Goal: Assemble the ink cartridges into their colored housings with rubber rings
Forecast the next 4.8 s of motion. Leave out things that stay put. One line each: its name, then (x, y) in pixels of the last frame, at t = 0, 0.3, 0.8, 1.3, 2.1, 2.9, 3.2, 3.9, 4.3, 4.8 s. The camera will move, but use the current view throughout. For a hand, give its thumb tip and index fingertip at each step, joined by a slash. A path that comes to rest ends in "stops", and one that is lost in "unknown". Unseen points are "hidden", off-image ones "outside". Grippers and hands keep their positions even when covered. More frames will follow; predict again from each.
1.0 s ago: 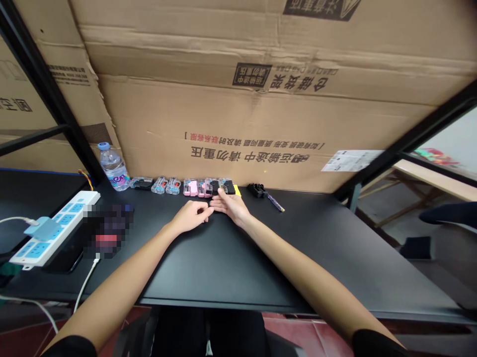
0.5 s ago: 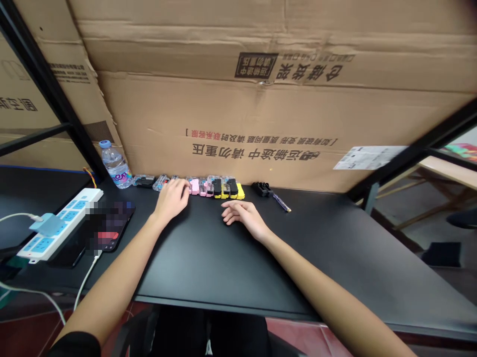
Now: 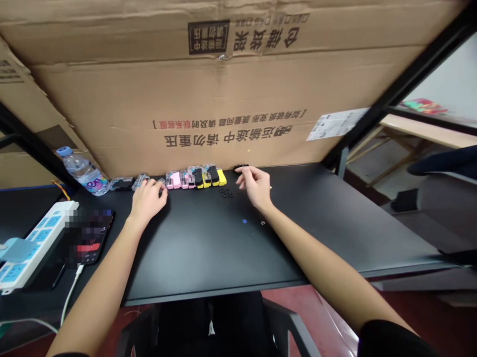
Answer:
clear ink cartridge: (153, 186) (154, 187) (175, 214) hidden hidden hidden hidden hidden hidden hidden
black cartridge housing: (239, 169) (239, 169) (239, 172) (240, 165) (202, 208) (206, 212) stops
left hand: (164, 189)/(164, 192) (159, 189)/(156, 197) (182, 200)/(171, 214) (194, 213)/(176, 217) (201, 212)/(200, 204) (205, 215)/(202, 209) stops
right hand: (243, 167)/(235, 172) (250, 167)/(244, 165) (242, 179)/(240, 176) (245, 168)/(245, 167) (210, 200)/(207, 203) (220, 196)/(218, 194) (213, 200)/(211, 202) (207, 205)/(205, 205) (203, 206)/(203, 207) (202, 206)/(203, 201)

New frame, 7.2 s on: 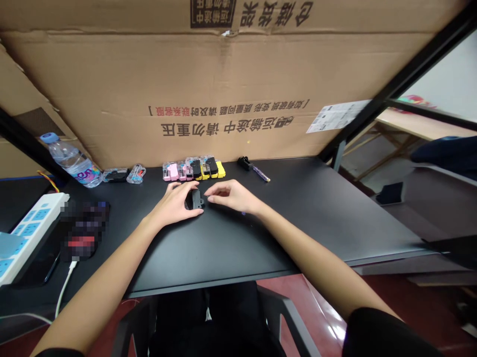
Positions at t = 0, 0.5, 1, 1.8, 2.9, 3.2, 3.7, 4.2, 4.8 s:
clear ink cartridge: hidden hidden hidden hidden (180, 204) (183, 211) (186, 208) (187, 207) (192, 200)
black cartridge housing: (195, 199) (194, 201) (195, 202) (197, 202) (205, 197) (208, 196) (213, 196) stops
left hand: (201, 210)/(200, 187) (203, 211)/(202, 191) (204, 213)/(203, 191) (204, 212)/(204, 191) (177, 194)/(188, 197) (187, 203)/(183, 202) (189, 200)/(181, 199) (194, 210)/(190, 195) (195, 203)/(189, 188)
right hand: (207, 201)/(204, 197) (199, 203)/(200, 201) (198, 202)/(202, 196) (200, 202)/(205, 197) (217, 195)/(200, 195) (212, 198)/(202, 192) (214, 201)/(202, 191) (209, 206)/(202, 194) (207, 203)/(202, 194)

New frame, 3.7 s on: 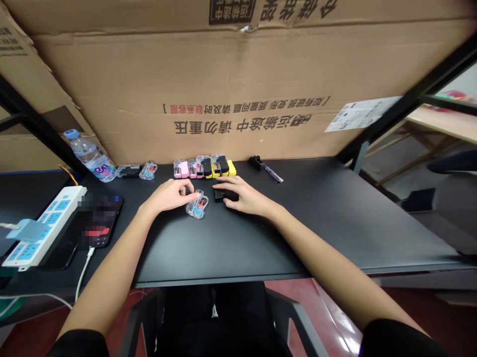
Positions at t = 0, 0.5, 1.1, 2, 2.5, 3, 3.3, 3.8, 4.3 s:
clear ink cartridge: (197, 205) (197, 204) (203, 198) (205, 196) (203, 191) (203, 191) (204, 191) (203, 189) (205, 187)
left hand: (200, 197)/(191, 196) (205, 208)/(201, 192) (206, 201)/(200, 186) (209, 206)/(208, 199) (208, 201)/(207, 193) (209, 200)/(208, 194) (210, 201)/(208, 194) (210, 198)/(209, 190) (210, 196)/(210, 185)
right hand: (225, 200)/(212, 189) (219, 205)/(213, 192) (218, 202)/(212, 192) (216, 189)/(218, 194) (214, 193)/(214, 186) stops

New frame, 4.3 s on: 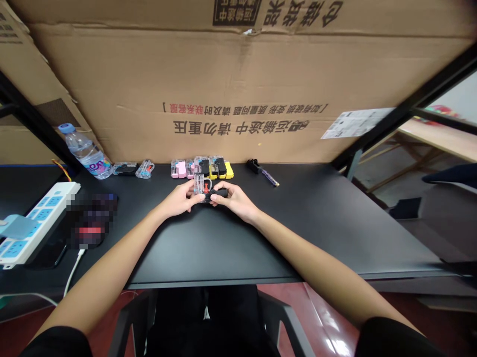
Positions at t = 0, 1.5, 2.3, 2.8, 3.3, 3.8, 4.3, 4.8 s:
left hand: (206, 197)/(206, 186) (206, 195)/(205, 190) (206, 194)/(208, 190) (205, 194)/(206, 191) (204, 193)/(202, 191) (206, 195)/(203, 194) stops

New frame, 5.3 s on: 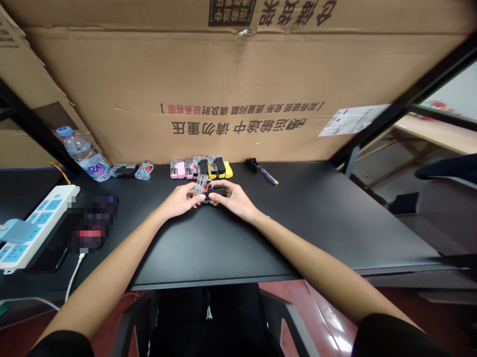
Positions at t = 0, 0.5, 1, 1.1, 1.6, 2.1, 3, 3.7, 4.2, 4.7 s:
clear ink cartridge: (203, 187) (205, 189) (203, 188) (205, 194) (200, 197) (205, 178) (190, 164) (177, 166) stops
black cartridge housing: (216, 195) (217, 196) (216, 187) (213, 193) (209, 195) (215, 181) (199, 170) (185, 168) stops
left hand: (207, 198)/(203, 194) (206, 200)/(204, 198) (202, 185)/(199, 188) (205, 189)/(200, 196) (201, 184)/(203, 182) (202, 185)/(196, 194) (193, 175)/(189, 184) (184, 169)/(183, 180) (182, 169)/(181, 184) (160, 179)/(157, 168)
right hand: (207, 195)/(209, 186) (208, 198)/(209, 190) (213, 187)/(211, 187) (212, 190)/(208, 190) (212, 198)/(206, 186) (216, 182)/(219, 193) (211, 189)/(205, 197) (207, 196)/(203, 202) stops

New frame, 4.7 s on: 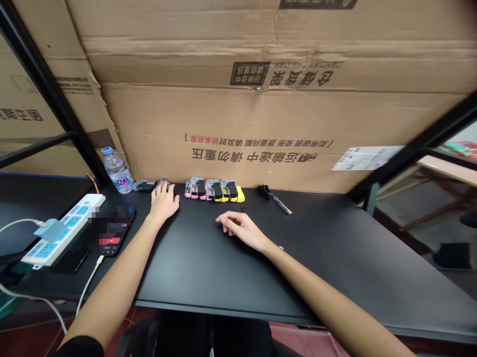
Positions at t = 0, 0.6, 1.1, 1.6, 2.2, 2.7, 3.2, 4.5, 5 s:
clear ink cartridge: (162, 185) (172, 214) (180, 221) (177, 217) (179, 216) stops
black cartridge housing: (263, 191) (265, 192) (264, 196) (265, 189) (223, 215) (218, 222) stops
small black rubber ring: (243, 210) (243, 210) (243, 210) (243, 210) (243, 210) (243, 210) (237, 214) (225, 215) hidden
left hand: (175, 197)/(173, 186) (176, 193)/(170, 178) (187, 194)/(186, 177) (178, 193)/(174, 194) (210, 210)/(211, 205) (223, 237)/(222, 205) (223, 233)/(224, 211) (224, 235)/(227, 212) (227, 232)/(225, 216)
right hand: (218, 220)/(215, 225) (260, 196)/(261, 185) (261, 198)/(264, 190) (268, 194)/(270, 184) (227, 215)/(227, 210) (236, 206)/(234, 207) (236, 216)/(231, 215) (222, 215)/(224, 210) (242, 209)/(239, 209)

